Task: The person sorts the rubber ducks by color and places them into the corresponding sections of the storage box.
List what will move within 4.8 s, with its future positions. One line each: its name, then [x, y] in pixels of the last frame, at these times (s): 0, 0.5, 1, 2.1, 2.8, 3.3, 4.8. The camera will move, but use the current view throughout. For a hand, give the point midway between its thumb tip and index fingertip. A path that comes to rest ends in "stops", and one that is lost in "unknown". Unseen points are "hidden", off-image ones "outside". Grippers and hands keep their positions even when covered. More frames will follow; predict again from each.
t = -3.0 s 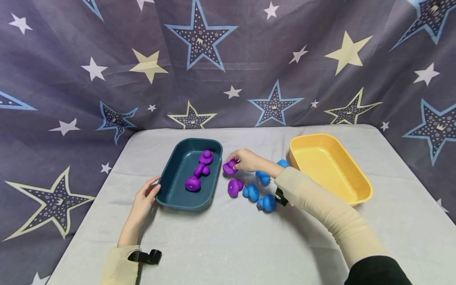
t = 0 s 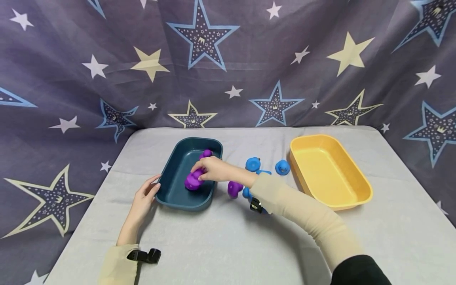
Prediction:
purple rubber duck: [195, 179] [188, 183] [182, 186] [182, 195] stops
right hand: [191, 175] [183, 181] [177, 184] [176, 181] [190, 174] [202, 172] [226, 179]

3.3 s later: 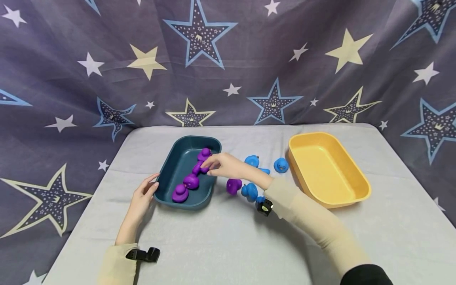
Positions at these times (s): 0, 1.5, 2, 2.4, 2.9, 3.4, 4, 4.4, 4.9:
purple rubber duck: [234, 186] [234, 186] [234, 186] [232, 186] [233, 186] [233, 185] [231, 176] [227, 172] [222, 171]
right hand: [200, 171] [225, 177] [227, 181] [227, 183] [227, 185] [226, 186] [224, 177] [220, 171] [215, 172]

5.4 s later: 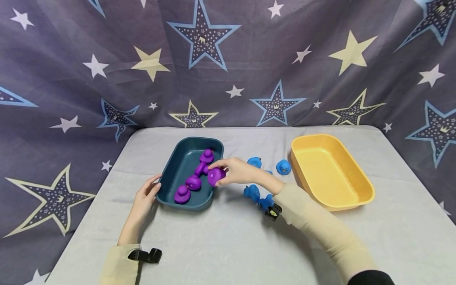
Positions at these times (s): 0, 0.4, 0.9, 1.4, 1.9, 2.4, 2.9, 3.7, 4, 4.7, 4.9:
purple rubber duck: [216, 177] [207, 180] [202, 184] [200, 187] [198, 189] [206, 191] stops
left hand: [157, 178] [157, 178] [157, 178] [157, 178] [157, 178] [157, 178] [158, 170] [224, 172] [241, 179] [252, 188] [252, 188]
right hand: [208, 176] [199, 180] [194, 186] [191, 189] [192, 190] [198, 184] [229, 173] [309, 159] [334, 161] [356, 169] [357, 171]

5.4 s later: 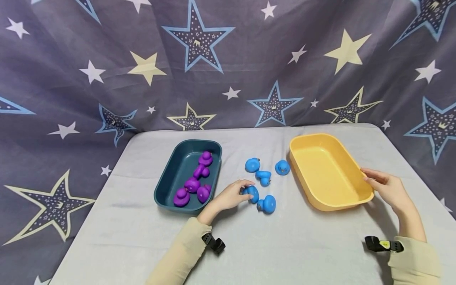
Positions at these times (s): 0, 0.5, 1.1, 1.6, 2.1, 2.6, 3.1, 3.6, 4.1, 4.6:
blue rubber duck: [252, 194] [252, 194] [250, 192] [250, 188] [255, 182] [264, 178] [274, 169] [283, 165] [294, 159] [304, 154]
left hand: [249, 189] [251, 190] [250, 191] [250, 186] [255, 180] [263, 175] [274, 167] [282, 162] [293, 156] [303, 152]

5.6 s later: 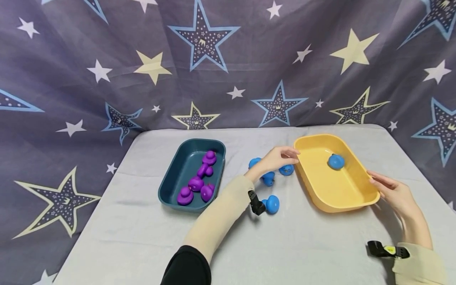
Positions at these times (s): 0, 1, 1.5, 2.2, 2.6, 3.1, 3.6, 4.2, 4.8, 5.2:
left hand: [294, 157] [280, 171] [274, 179] [268, 193] [265, 197] [264, 201] [265, 202] stops

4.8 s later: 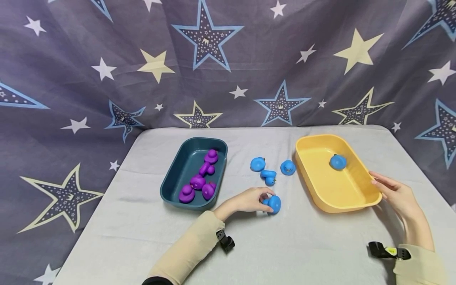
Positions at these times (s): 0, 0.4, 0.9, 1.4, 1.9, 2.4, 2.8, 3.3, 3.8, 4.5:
blue rubber duck: [273, 204] [273, 205] [274, 198] [278, 190] [282, 184] [286, 178] [292, 173] [298, 168] [303, 162] [308, 156]
left hand: [269, 203] [269, 203] [270, 197] [273, 189] [277, 182] [281, 176] [287, 172] [293, 166] [298, 161] [305, 156]

